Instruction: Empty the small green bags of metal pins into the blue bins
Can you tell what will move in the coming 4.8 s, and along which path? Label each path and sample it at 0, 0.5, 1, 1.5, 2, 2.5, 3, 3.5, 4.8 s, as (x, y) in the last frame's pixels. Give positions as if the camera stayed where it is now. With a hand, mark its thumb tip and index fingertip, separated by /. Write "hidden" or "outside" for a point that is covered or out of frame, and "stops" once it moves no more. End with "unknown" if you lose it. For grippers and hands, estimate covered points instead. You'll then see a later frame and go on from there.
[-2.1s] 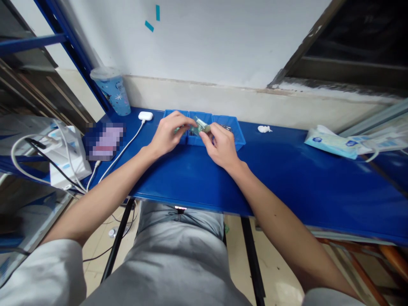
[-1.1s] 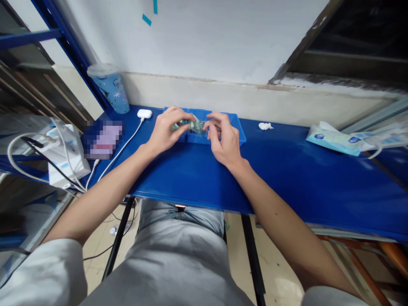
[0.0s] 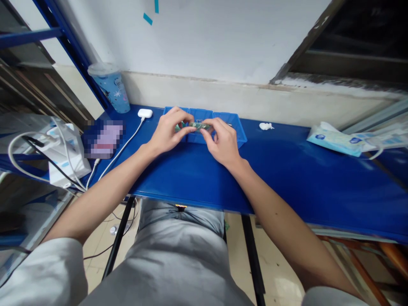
small green plastic bag: (198, 126) (199, 125) (200, 123) (200, 122) (199, 124) (175, 111) (178, 113) stops
blue plastic bin: (199, 134) (199, 134) (199, 134) (199, 134) (199, 134) (199, 134) (202, 125) (208, 159) (191, 158)
blue plastic bin: (232, 127) (232, 127) (232, 127) (232, 127) (232, 127) (232, 127) (225, 129) (234, 156) (232, 159)
pile of metal pins: hidden hidden hidden hidden hidden (201, 126) (224, 130) (232, 157) (228, 160)
left hand: (199, 128)/(193, 126) (197, 129)/(192, 127) (196, 127)/(193, 125) (193, 124)/(199, 121) (197, 124)/(194, 120) (176, 105)/(171, 97) (196, 136)/(196, 133) (197, 179)/(198, 177) (186, 184)/(199, 142)
right hand: (201, 129)/(199, 128) (200, 130)/(201, 130) (202, 126)/(205, 124) (208, 125)/(201, 123) (203, 125)/(205, 129) (218, 115)/(219, 125) (232, 133)/(231, 125) (246, 163)/(236, 153) (241, 185)/(240, 129)

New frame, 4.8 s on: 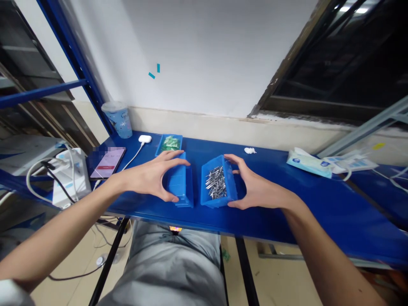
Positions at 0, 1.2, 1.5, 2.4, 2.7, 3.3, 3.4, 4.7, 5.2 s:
blue plastic bin: (180, 181) (192, 176) (194, 175) (196, 174) (196, 173) (195, 171) (200, 162) (198, 146) (194, 149)
blue plastic bin: (217, 181) (218, 178) (220, 178) (222, 178) (225, 178) (234, 181) (232, 177) (220, 146) (215, 150)
pile of metal pins: (216, 182) (202, 182) (203, 182) (201, 193) (202, 192) (203, 185) stops
left hand: (177, 204)/(190, 166) (191, 193)/(204, 160) (192, 194)/(207, 162) (195, 185)/(209, 165) (196, 184)/(208, 164) (202, 172)/(208, 159) (204, 160)/(210, 147) (187, 156)/(186, 154) (185, 164)/(184, 159)
right hand: (227, 205)/(225, 155) (217, 197)/(205, 158) (218, 196)/(207, 157) (218, 190)/(210, 164) (221, 190)/(212, 163) (222, 183)/(218, 160) unknown

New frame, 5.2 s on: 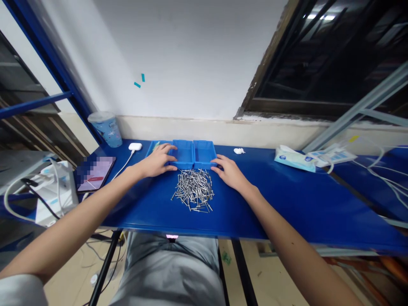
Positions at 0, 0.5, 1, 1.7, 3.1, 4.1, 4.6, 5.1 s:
pile of metal pins: (194, 189) (194, 189) (194, 189) (194, 191) (180, 185) stops
metal pin: hidden hidden hidden hidden (197, 168) (181, 159) stops
left hand: (177, 169)/(176, 164) (179, 166)/(177, 167) (176, 163)/(176, 164) (192, 220)/(200, 175) (191, 173)/(194, 160) (179, 160)/(180, 163) stops
right hand: (212, 167)/(208, 164) (213, 166)/(207, 163) (211, 167)/(206, 164) (192, 207)/(196, 176) (203, 166)/(201, 170) (183, 158)/(182, 159) (186, 155)/(184, 160) (188, 155)/(185, 158)

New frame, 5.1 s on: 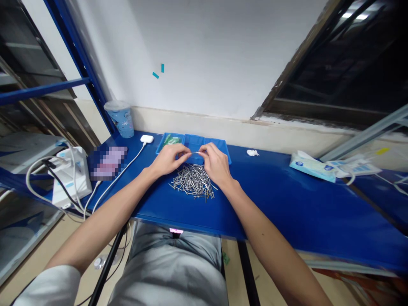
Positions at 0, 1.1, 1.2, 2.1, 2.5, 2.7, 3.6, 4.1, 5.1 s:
left hand: (191, 155)/(191, 156) (193, 157)/(193, 159) (193, 156)/(192, 158) (196, 171)/(194, 170) (196, 170)/(194, 171) (196, 170)/(195, 169) (191, 151)/(190, 153) (193, 156)/(192, 157) (192, 155)/(191, 155)
right hand: (201, 152)/(198, 154) (197, 155)/(196, 160) (197, 155)/(195, 158) (220, 143)/(221, 141) (212, 146)/(211, 144) (205, 149)/(203, 149) (197, 158)/(194, 158) (196, 157)/(194, 159) (201, 152)/(198, 154)

